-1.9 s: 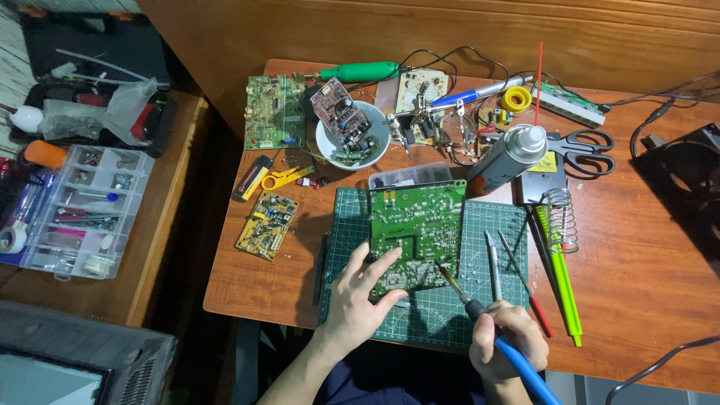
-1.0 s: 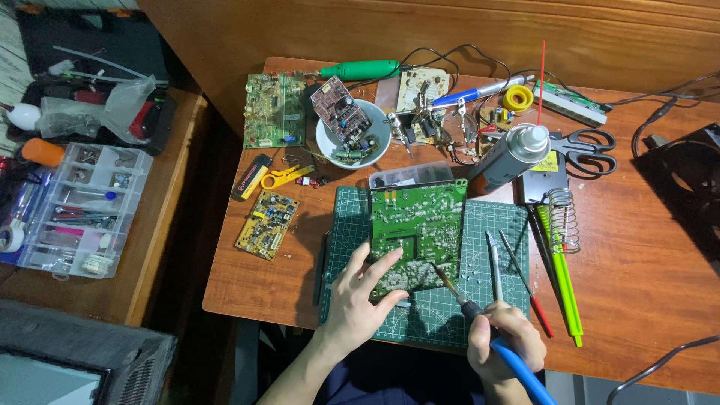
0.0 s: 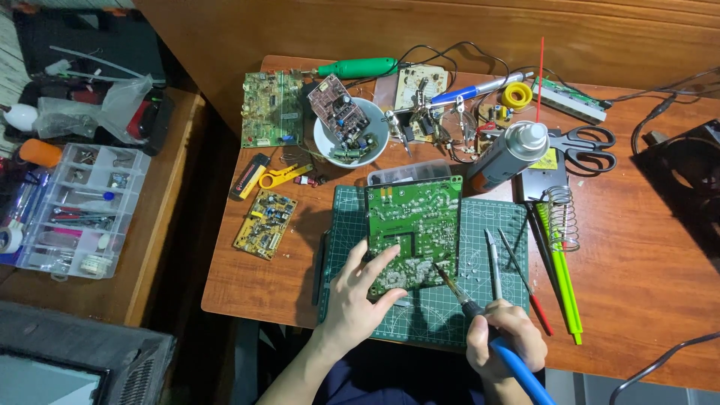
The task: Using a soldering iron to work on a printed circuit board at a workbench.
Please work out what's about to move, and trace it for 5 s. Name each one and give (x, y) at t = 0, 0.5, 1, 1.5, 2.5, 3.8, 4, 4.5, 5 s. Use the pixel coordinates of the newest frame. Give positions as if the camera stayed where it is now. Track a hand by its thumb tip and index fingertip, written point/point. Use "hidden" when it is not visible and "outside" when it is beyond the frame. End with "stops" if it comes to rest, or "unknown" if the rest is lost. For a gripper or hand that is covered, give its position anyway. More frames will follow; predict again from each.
right hand: (482, 317)/(486, 319) (480, 318)/(486, 322) (480, 318)/(485, 320) (480, 317)/(485, 321) (482, 319)/(488, 321) (464, 319)/(472, 319) stops

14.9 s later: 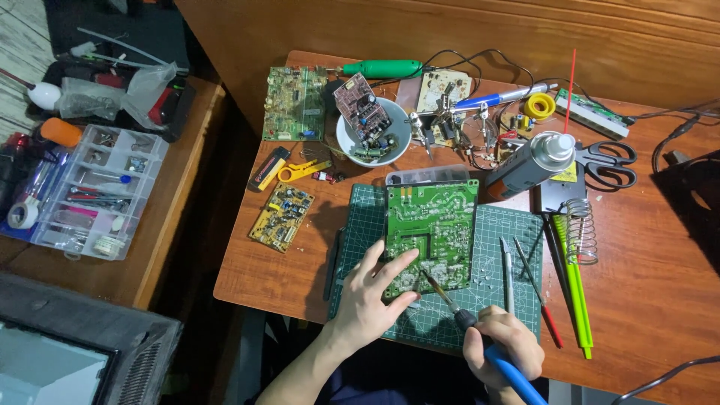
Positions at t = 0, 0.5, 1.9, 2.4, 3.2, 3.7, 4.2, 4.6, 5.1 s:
blue-handled soldering iron: (485, 343) (486, 345) (486, 342) (489, 342) (482, 342) (482, 342) (485, 343) (502, 342) (497, 341)
right hand: (471, 329)/(476, 327) (473, 330)/(477, 329) (472, 329)/(479, 327) (475, 330)/(482, 325) (464, 330)/(472, 326) (464, 328)/(472, 326) (470, 331)/(475, 327) (495, 329)/(500, 330) (487, 323)/(491, 324)

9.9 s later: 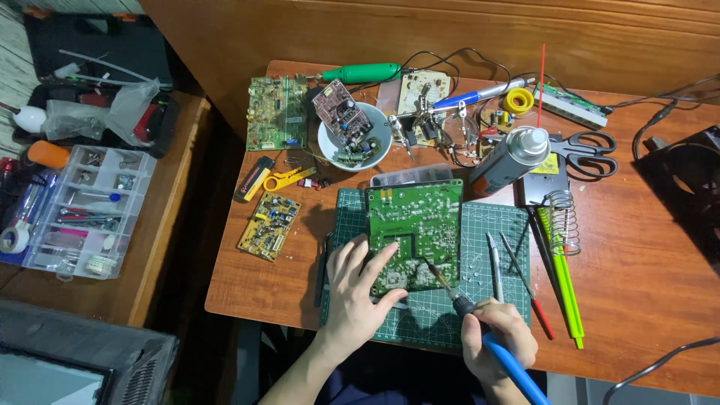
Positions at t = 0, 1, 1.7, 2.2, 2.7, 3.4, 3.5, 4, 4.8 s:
blue-handled soldering iron: (484, 332) (496, 334) (496, 335) (514, 337) (517, 343) stops
right hand: (470, 317)/(479, 314) (486, 316)/(490, 314) (488, 318)/(491, 320) (508, 318)/(512, 317) (512, 324)/(512, 328) (504, 321)/(505, 326) (504, 322)/(505, 327) stops

